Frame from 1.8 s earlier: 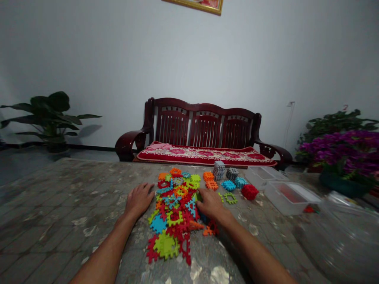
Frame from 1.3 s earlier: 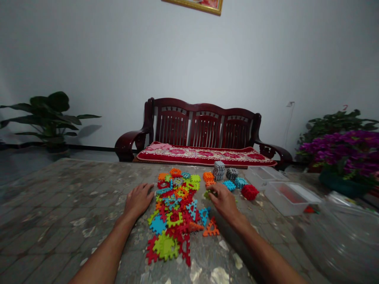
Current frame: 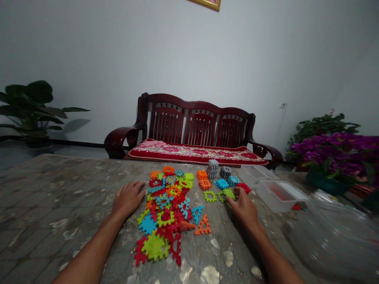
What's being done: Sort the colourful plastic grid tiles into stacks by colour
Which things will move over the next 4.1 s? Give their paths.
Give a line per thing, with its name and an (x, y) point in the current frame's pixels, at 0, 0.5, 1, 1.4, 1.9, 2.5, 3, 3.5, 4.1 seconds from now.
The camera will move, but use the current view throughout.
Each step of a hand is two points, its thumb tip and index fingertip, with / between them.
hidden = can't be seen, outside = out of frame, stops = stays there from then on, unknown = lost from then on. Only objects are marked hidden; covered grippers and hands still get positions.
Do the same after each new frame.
red gear tile: hidden hidden hidden hidden hidden hidden (184, 216) (200, 200) (201, 193)
orange square frame tile: hidden hidden hidden hidden hidden hidden hidden (189, 204) (200, 205)
right hand: (229, 197)/(233, 189) (223, 197)/(227, 190) (207, 209)/(197, 206) (209, 210)/(201, 208) (215, 212)/(206, 208) (193, 213)/(189, 196) (188, 212)/(188, 192) (201, 192)/(203, 185) (205, 187)/(206, 185)

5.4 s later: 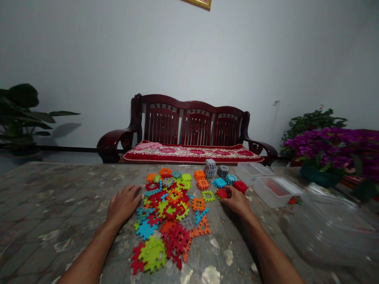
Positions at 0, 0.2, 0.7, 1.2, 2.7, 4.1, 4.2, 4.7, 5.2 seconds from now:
red gear tile: (222, 192) (223, 191) (243, 182) (240, 185) stops
left hand: (139, 194)/(140, 189) (139, 194)/(140, 189) (139, 194)/(139, 189) (139, 194)/(140, 188) (148, 194)/(150, 189) (140, 191)/(144, 189) stops
right hand: (222, 200)/(223, 189) (223, 196)/(224, 188) (243, 184)/(247, 181) (241, 187)/(246, 180) (195, 208)/(188, 206) (176, 203)/(170, 190) (173, 202)/(168, 192) (179, 191)/(174, 186) (174, 192)/(170, 190)

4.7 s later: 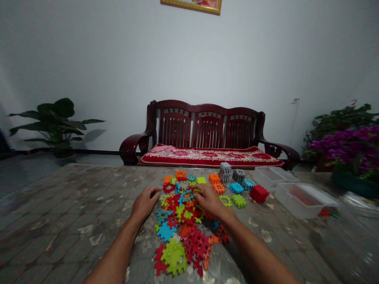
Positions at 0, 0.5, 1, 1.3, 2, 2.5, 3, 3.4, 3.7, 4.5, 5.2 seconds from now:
grey-blue grid tile: hidden hidden hidden (206, 199) hidden hidden hidden hidden hidden (204, 198) (239, 183)
right hand: (195, 194)/(190, 189) (190, 195)/(186, 193) (204, 191)/(199, 187) (204, 203)/(205, 192) (202, 202)/(206, 191) (202, 202)/(205, 188) (202, 200)/(206, 190) (202, 202)/(204, 188) (201, 204)/(204, 191) (203, 208)/(203, 190) unknown

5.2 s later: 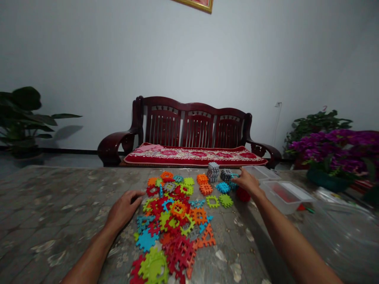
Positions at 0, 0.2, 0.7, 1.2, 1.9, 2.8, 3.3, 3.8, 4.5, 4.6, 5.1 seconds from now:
grey-blue grid tile: (227, 183) (234, 179) stops
blue square frame tile: hidden hidden hidden hidden (166, 198) (184, 204) (189, 202) (189, 200) (224, 184) (224, 185) (220, 185)

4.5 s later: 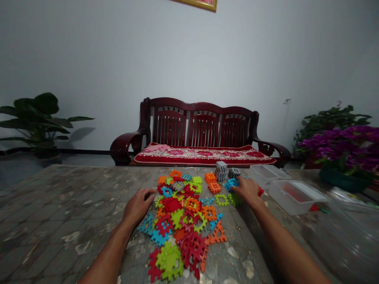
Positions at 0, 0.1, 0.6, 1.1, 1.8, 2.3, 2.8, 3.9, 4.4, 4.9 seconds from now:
blue square frame tile: (167, 192) (167, 192) (167, 192) (167, 192) (167, 192) (167, 191) (170, 187) (214, 180) (231, 184) (228, 185)
left hand: (152, 195)/(156, 193) (152, 195)/(156, 193) (152, 195)/(155, 193) (152, 195)/(156, 194) (155, 192)/(157, 194) (164, 192)/(161, 196) (164, 191)/(165, 190) (155, 189)/(156, 184) (148, 193)/(150, 189) (149, 194)/(152, 190)
right hand: (234, 187)/(237, 182) (233, 188)/(237, 183) (230, 188)/(233, 180) (230, 187)/(231, 179) (224, 185)/(226, 182) (205, 201)/(199, 197) (202, 201)/(196, 197) (216, 187)/(218, 176) (234, 187)/(239, 178) (226, 186)/(225, 180)

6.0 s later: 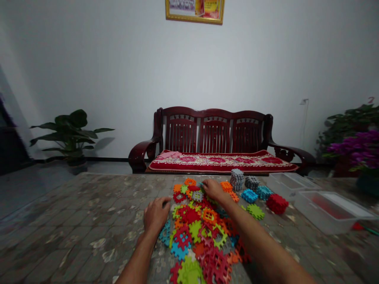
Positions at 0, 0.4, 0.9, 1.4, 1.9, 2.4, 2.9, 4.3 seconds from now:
grey-blue grid tile: (203, 186) (219, 198) (222, 213) (223, 212) (264, 186) (264, 188) stops
grey grid tile: (198, 196) (198, 196) (198, 196) (198, 196) (198, 196) (198, 196) (198, 196) (217, 204)
right hand: (205, 187)/(201, 188) (218, 191)/(212, 192) (226, 214)/(226, 201) (228, 219)/(225, 201) (265, 187)/(270, 181) (267, 190)/(270, 184) (247, 199)/(241, 193) (219, 201)/(216, 200)

